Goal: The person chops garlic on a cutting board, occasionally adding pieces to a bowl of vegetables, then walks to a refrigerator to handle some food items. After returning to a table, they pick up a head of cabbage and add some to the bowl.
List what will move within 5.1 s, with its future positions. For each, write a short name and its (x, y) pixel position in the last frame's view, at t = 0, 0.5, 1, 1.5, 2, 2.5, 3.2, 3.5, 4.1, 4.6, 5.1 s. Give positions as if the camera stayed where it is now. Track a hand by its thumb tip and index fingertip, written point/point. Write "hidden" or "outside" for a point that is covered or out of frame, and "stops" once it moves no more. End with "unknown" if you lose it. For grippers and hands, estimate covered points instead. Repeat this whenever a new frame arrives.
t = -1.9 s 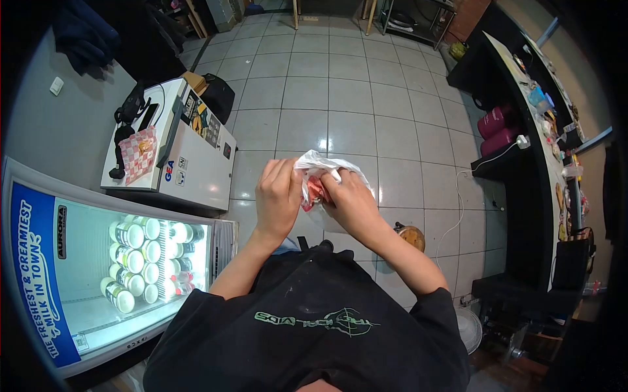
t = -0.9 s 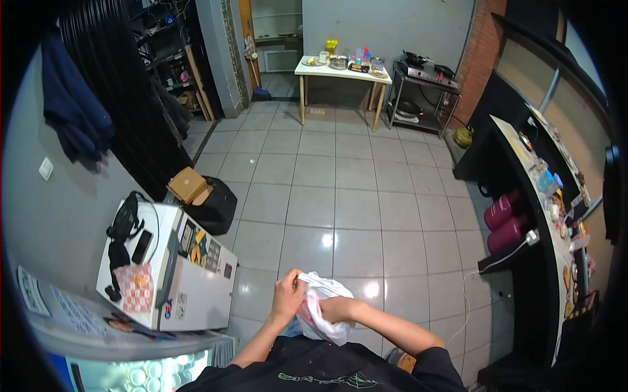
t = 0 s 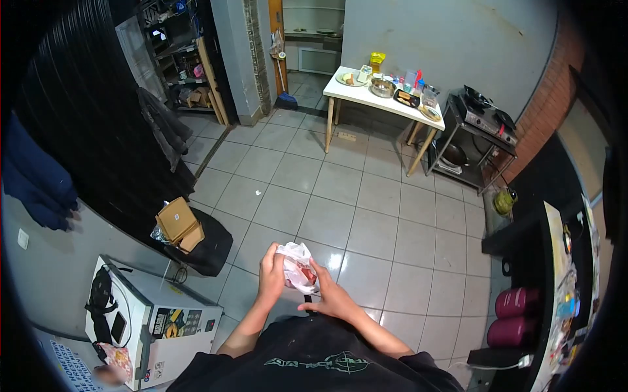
white plastic bag of red meat: (298, 268) (321, 192) (347, 130) (349, 90) (345, 74) (343, 63) stops
left hand: (281, 250)/(286, 253) (313, 155)/(312, 151) (323, 91)/(323, 92) (327, 87)/(327, 88) (323, 80)/(323, 82) (340, 89)/(342, 92) (378, 155)/(363, 155) (357, 165)/(351, 167) (334, 124)/(335, 126) (340, 77)/(338, 78) (340, 81)/(342, 75)
right hand: (301, 302)/(314, 255) (341, 171)/(335, 163) (360, 105)/(358, 99) (358, 70)/(356, 67) (353, 56)/(351, 56) (352, 51)/(351, 48) (387, 138)/(384, 141) (359, 148)/(354, 151) (367, 100)/(362, 97) (359, 80)/(357, 78) (343, 81)/(344, 76)

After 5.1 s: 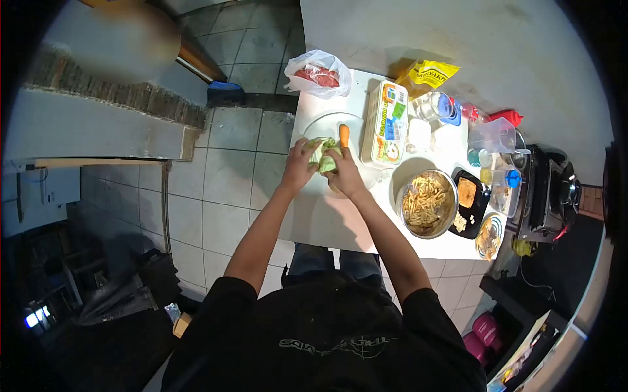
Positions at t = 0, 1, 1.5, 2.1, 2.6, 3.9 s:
pale green cabbage wedge: (317, 152) (311, 149) (306, 154) (322, 171) (422, 261) (507, 366)
left hand: (315, 164)/(318, 139) (319, 143)/(315, 135) (312, 142)/(311, 137) (316, 155)/(328, 149) (417, 251)/(430, 238) (521, 341)/(519, 340)
right hand: (324, 172)/(326, 148) (332, 164)/(341, 145) (335, 165)/(340, 146) (337, 172)/(332, 163) (429, 259)/(418, 244) (508, 366)/(507, 362)

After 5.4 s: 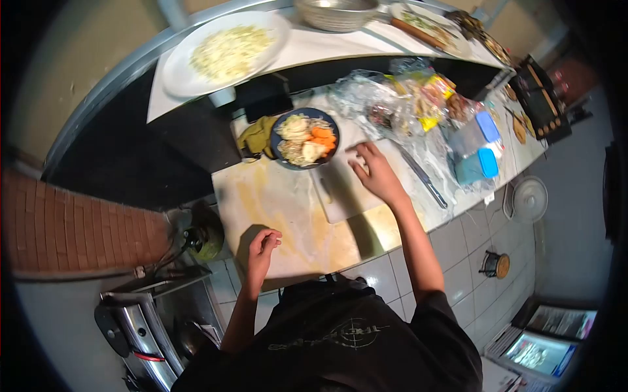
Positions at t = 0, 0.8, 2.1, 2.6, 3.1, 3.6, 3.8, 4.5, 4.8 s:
left hand: (275, 233)/(280, 233) (531, 294)/(528, 286) (554, 280)/(552, 282) (570, 281)/(569, 283) (575, 285)/(574, 287) (579, 305)/(578, 304) (577, 311)/(576, 310) (579, 307)/(576, 308) (580, 300)/(578, 300)
right hand: (353, 161)/(352, 150) (513, 291)/(512, 283) (563, 300)/(562, 297) (557, 307)/(555, 306) (563, 303)/(561, 301) (568, 300)/(567, 300) stops

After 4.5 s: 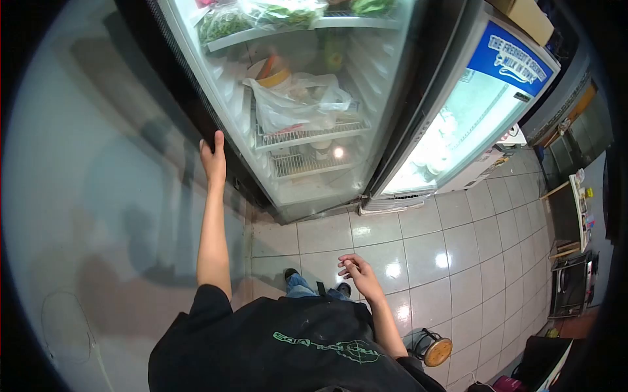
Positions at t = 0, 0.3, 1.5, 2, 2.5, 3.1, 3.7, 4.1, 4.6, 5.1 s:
black-framed glass refrigerator door: (304, 108) (299, 131) (482, 176) (436, 139) stops
left hand: (221, 129)/(217, 129) (242, 191)/(235, 190) (293, 219)/(292, 218) (288, 104)/(285, 91) (281, 125)/(277, 121) (271, 122)/(263, 109) (279, 127)/(269, 109) (267, 116)/(263, 104) (290, 108)/(285, 95) (316, 180)/(319, 170)
right hand: (345, 259)/(340, 258) (354, 264)/(348, 258) (513, 274)/(522, 274) (302, 102)/(296, 93) (297, 121)/(289, 99) (301, 98)/(299, 82) (297, 114)/(291, 95) (304, 108)/(304, 98) (300, 109)/(300, 98) (400, 192)/(407, 183)

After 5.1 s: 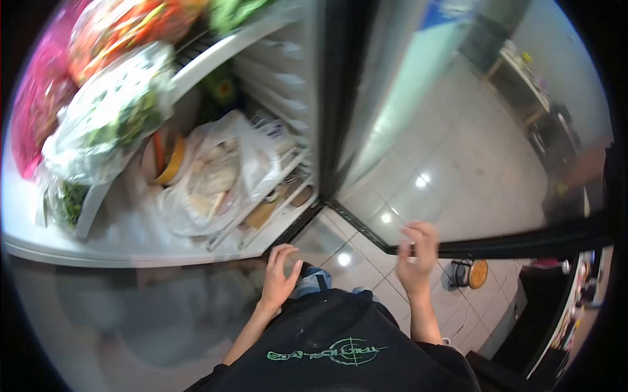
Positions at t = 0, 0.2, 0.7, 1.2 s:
black-framed glass refrigerator door: (461, 142) (502, 163) (509, 178) (341, 284)
left hand: (300, 261)/(296, 249) (348, 267)/(349, 257) (433, 325)/(435, 314) (403, 356)/(349, 363)
right hand: (405, 241)/(409, 229) (521, 258)/(535, 251) (519, 287)/(522, 254) (439, 367)/(433, 354)

